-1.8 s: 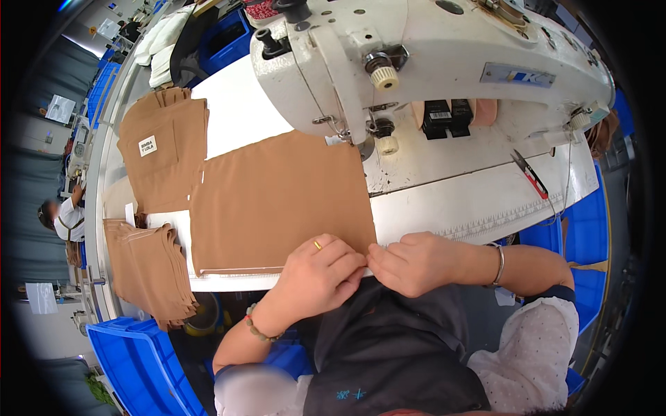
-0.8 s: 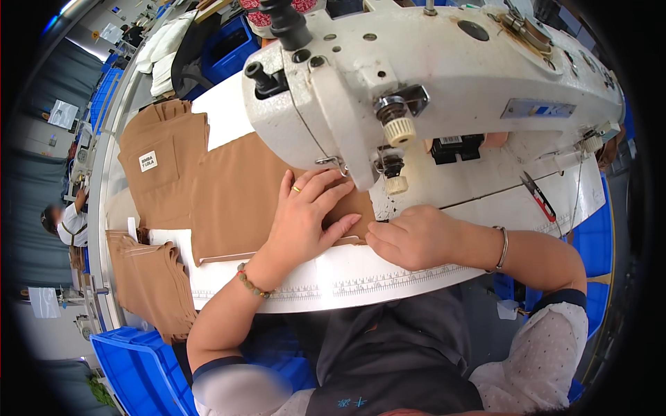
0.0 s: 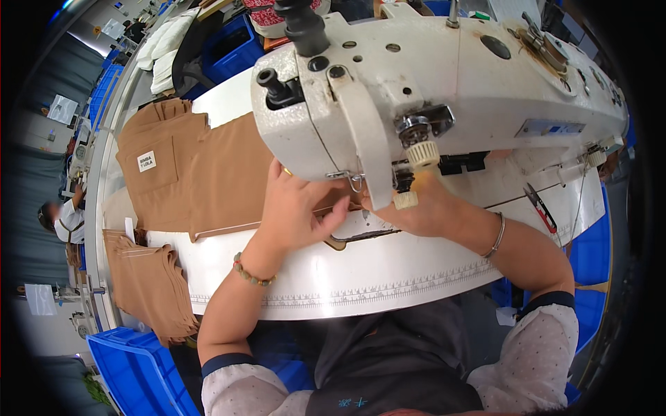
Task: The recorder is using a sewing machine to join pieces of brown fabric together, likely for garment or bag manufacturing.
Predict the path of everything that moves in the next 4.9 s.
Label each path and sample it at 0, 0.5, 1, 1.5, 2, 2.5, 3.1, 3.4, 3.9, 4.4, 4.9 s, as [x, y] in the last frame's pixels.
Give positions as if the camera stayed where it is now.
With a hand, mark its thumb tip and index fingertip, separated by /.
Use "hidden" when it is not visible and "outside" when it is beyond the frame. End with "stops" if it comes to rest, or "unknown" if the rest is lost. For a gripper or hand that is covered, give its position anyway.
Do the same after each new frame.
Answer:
brown fabric bag lining: [255, 177] [260, 178] [260, 178] [259, 177] [261, 176] [260, 177] [256, 172] [252, 166] [251, 167] [239, 190] [266, 303]
left hand: [346, 205]/[343, 188] [349, 219]/[357, 211] [343, 228]/[358, 214] [340, 234]/[359, 212] [343, 229]/[360, 212] [342, 228]/[359, 214] [342, 212]/[357, 201] [335, 196]/[352, 185] [333, 196]/[348, 183] [279, 222]/[262, 222] [182, 308]/[162, 321]
right hand: [376, 207]/[375, 202] [383, 208]/[389, 206] [390, 224]/[384, 216] [392, 218]/[390, 213] [390, 217]/[388, 214] [391, 220]/[390, 215] [388, 210]/[392, 207] [391, 205]/[397, 198] [392, 207]/[400, 202] [381, 241]/[372, 231] [362, 301]/[336, 293]

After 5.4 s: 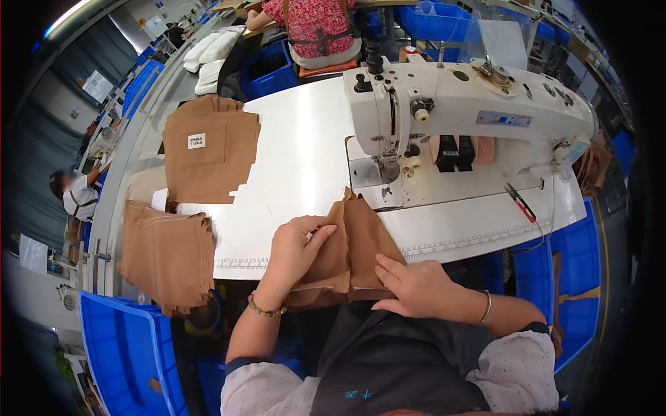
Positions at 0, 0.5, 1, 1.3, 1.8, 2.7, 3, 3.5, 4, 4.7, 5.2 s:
brown fabric bag lining: [346, 250] [345, 265] [345, 282] [344, 290] [246, 259] [326, 212] [327, 211] [324, 204] [312, 176] [322, 179] [312, 193]
left hand: [332, 230]/[323, 224] [327, 239]/[322, 229] [325, 234]/[326, 232] [327, 239]/[328, 239] [282, 210]/[281, 204] [372, 178]/[365, 170] [370, 179]/[367, 166] [365, 176]/[363, 162] [364, 208]/[365, 182] [359, 221]/[367, 204] [366, 214]/[377, 195]
right hand: [385, 293]/[384, 270] [367, 230]/[367, 227] [380, 252]/[383, 249] [391, 272]/[373, 260] [317, 285]/[317, 274] [388, 238]/[387, 226] [388, 238]/[388, 227] [389, 224]/[394, 221] [388, 218]/[391, 216] [389, 223]/[389, 217] [393, 234]/[389, 221]

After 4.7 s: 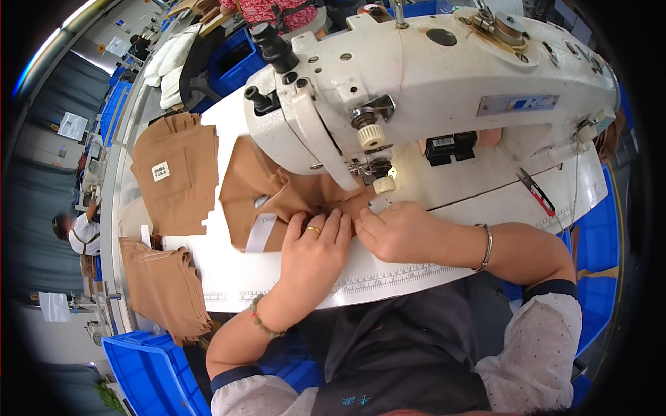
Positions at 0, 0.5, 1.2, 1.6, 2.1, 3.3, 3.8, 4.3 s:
brown fabric bag lining: [286, 198] [279, 215] [267, 194] [263, 191] [262, 190] [257, 224] [264, 212] [286, 239]
left hand: [337, 238]/[343, 219] [345, 227]/[355, 203] [334, 187]/[338, 180] [335, 179]/[330, 183] [334, 180]/[330, 182] [278, 271]/[267, 255] [294, 224]/[285, 219] [274, 243]/[271, 245]
right hand: [374, 234]/[373, 228] [381, 245]/[375, 231] [369, 214]/[374, 210] [369, 213]/[372, 208] [373, 213]/[374, 207] [379, 210]/[366, 193] [379, 207]/[368, 193] [307, 254]/[307, 234]

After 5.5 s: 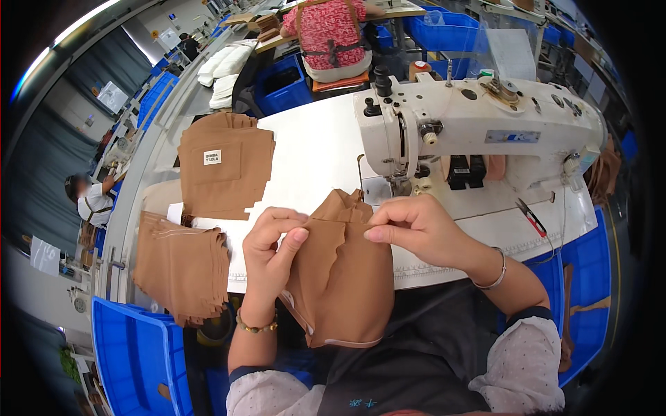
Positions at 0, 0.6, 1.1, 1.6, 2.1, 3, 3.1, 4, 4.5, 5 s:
brown fabric bag lining: [341, 270] [325, 277] [312, 248] [337, 236] [333, 226] [314, 218] [313, 217] [305, 200] [306, 210] [310, 238]
left hand: [306, 224]/[306, 223] [285, 224]/[288, 227] [367, 207]/[360, 203] [384, 198]/[382, 187] [380, 188]/[380, 175] [378, 216]/[383, 200] [377, 213]/[382, 198] [376, 192]/[369, 189] [372, 193]/[368, 185] [229, 273]/[223, 257]
right hand: [368, 233]/[372, 236] [361, 279]/[343, 262] [383, 262]/[383, 256] [401, 253]/[404, 248] [400, 239]/[404, 232] [399, 238]/[396, 224] [398, 236]/[396, 222] [402, 229]/[394, 214] [402, 226]/[396, 211] [375, 213]/[373, 208]

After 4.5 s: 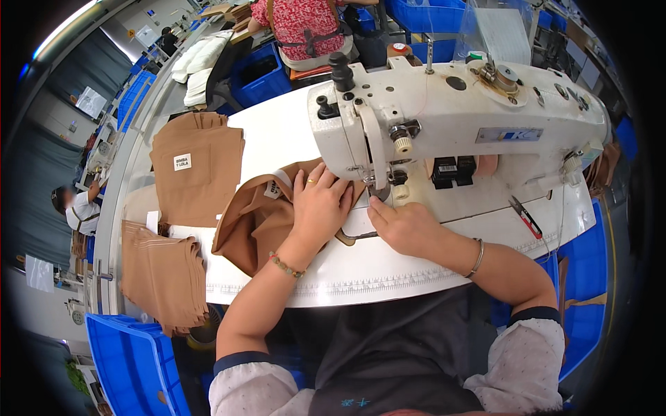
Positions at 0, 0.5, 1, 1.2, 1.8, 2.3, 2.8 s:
brown fabric bag lining: [279, 213] [285, 243] [304, 278] [310, 285] [288, 279] [288, 248] [291, 240]
left hand: [349, 192]/[345, 182] [208, 281]/[201, 266] [227, 298]/[225, 287] [245, 306]/[236, 296] [233, 259]/[232, 254] [249, 259]/[239, 255] [189, 261]/[202, 255]
right hand: [384, 226]/[377, 210] [352, 214]/[350, 208] [366, 268]/[362, 265] [368, 278]/[363, 274] [363, 281]/[355, 267] [351, 266]/[352, 254] [395, 220]/[376, 223]

